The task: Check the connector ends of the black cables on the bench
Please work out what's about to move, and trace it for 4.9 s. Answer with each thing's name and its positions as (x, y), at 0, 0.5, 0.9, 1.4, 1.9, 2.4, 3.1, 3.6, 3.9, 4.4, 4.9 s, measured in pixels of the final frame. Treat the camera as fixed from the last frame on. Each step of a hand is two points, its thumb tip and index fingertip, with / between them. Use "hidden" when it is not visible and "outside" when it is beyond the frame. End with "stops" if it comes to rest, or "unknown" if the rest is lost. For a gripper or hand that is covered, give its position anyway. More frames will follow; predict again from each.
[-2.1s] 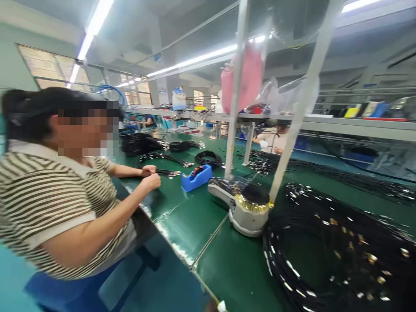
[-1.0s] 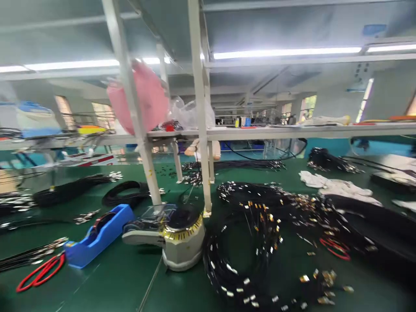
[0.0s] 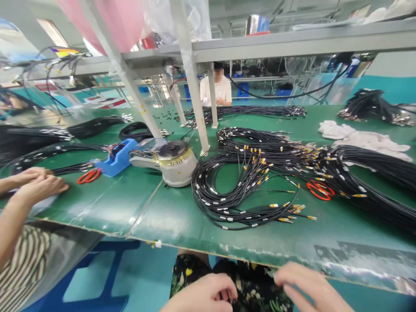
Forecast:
black cable with metal connector: hidden (205, 223) (181, 224) (177, 226) (175, 224) (171, 231) (176, 233) (174, 233) (174, 232) (180, 231) (165, 223)
left hand: (226, 307)/(236, 298) (235, 251)/(240, 237) (197, 260)/(198, 263) (183, 262)/(188, 269) (174, 258)/(173, 270) (224, 280)/(228, 272) (238, 268)/(237, 279) (242, 253)/(239, 267) (242, 251)/(238, 265) (239, 239)/(240, 244) (227, 217)/(227, 220)

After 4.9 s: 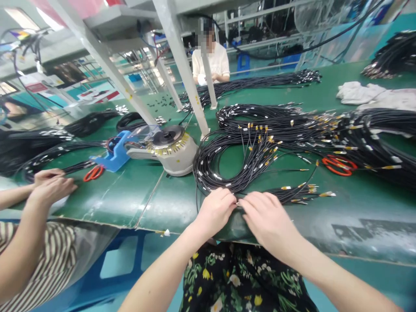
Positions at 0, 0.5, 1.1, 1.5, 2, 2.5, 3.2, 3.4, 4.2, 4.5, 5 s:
black cable with metal connector: (203, 192) (197, 200) (198, 213) stops
left hand: (234, 203)/(234, 207) (193, 212)/(196, 215) (231, 259)/(243, 237) (259, 239)/(258, 244) (263, 237)/(257, 249) (264, 236)/(261, 246) (252, 197)/(250, 201) (250, 194)/(251, 198) (236, 210)/(242, 209) (253, 219)/(261, 212) (284, 228)/(277, 234)
right hand: (250, 213)/(243, 207) (222, 213)/(229, 209) (256, 251)/(262, 258) (279, 242)/(277, 248) (270, 237)/(281, 252) (269, 235)/(281, 252) (319, 217)/(313, 206) (280, 207)/(268, 197) (266, 205)/(272, 216) (289, 221)/(296, 237) (301, 235)/(309, 251)

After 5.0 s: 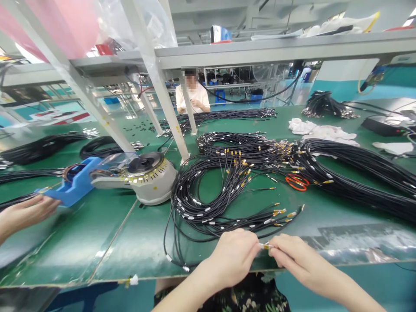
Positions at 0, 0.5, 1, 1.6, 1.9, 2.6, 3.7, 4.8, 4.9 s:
left hand: (258, 244)/(253, 253) (260, 253)/(261, 256) (264, 249)/(259, 256) (238, 233)/(236, 234) (238, 237)/(240, 240) (229, 234)/(231, 227) (221, 216)/(222, 219) (226, 222)/(229, 223) (225, 221)/(229, 224)
right hand: (272, 249)/(280, 265) (269, 249)/(282, 267) (268, 248)/(280, 265) (257, 192)/(257, 196) (269, 211)/(269, 217) (297, 229)/(289, 220) (261, 235)/(254, 236) (235, 218)/(236, 222) (234, 220)/(235, 223)

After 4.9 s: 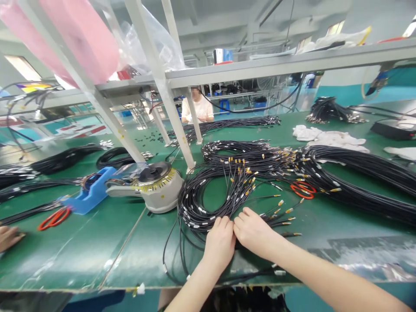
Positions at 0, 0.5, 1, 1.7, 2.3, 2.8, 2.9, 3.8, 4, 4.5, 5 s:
left hand: (230, 230)/(233, 234) (250, 240)/(254, 233) (310, 263)/(308, 270) (307, 275)/(310, 283) (314, 279)/(313, 290) (315, 277)/(311, 286) (316, 278)/(312, 287) (218, 234)/(224, 230) (235, 259)/(238, 244) (236, 213)/(234, 219) (239, 219)/(239, 215)
right hand: (238, 229)/(239, 233) (302, 233)/(304, 244) (325, 267)/(327, 278) (327, 275)/(341, 303) (327, 280)/(339, 310) (322, 277)/(339, 309) (323, 276)/(339, 309) (270, 243)/(272, 250) (273, 280)/(271, 291) (298, 226)/(288, 221) (273, 232)/(269, 236)

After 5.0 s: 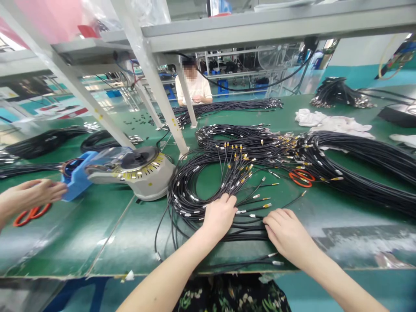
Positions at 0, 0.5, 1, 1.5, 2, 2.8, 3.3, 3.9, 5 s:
black cable with metal connector: (188, 222) (188, 220) (188, 224) (189, 230) (191, 229) (196, 228) stops
left hand: (233, 207)/(234, 204) (232, 213)/(234, 213) (270, 214)/(272, 215) (288, 220)/(288, 225) (299, 234)/(296, 244) (294, 235)/(293, 246) (292, 232)/(292, 244) (295, 234)/(294, 246) (301, 239)/(293, 245)
right hand: (268, 221)/(264, 225) (270, 217)/(267, 223) (291, 220)/(284, 214) (311, 221)/(305, 226) (313, 237)/(327, 256) (309, 238)/(324, 253) (302, 235)/(294, 238) (306, 234)/(313, 251) (306, 239)/(310, 254)

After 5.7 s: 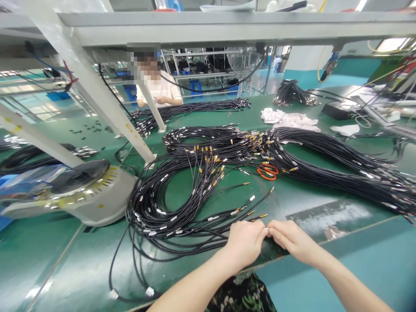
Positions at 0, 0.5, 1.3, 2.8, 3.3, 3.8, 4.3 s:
left hand: (266, 230)/(262, 236) (261, 239)/(263, 224) (210, 208)/(209, 214) (235, 223)/(233, 233) (237, 227)/(237, 234) (240, 230)/(239, 236) (241, 229)/(240, 237)
right hand: (269, 229)/(275, 242) (275, 217)/(275, 222) (218, 214)/(220, 220) (243, 219)/(251, 232) (245, 222)/(253, 236) (245, 224)/(254, 238) (245, 227)/(253, 240)

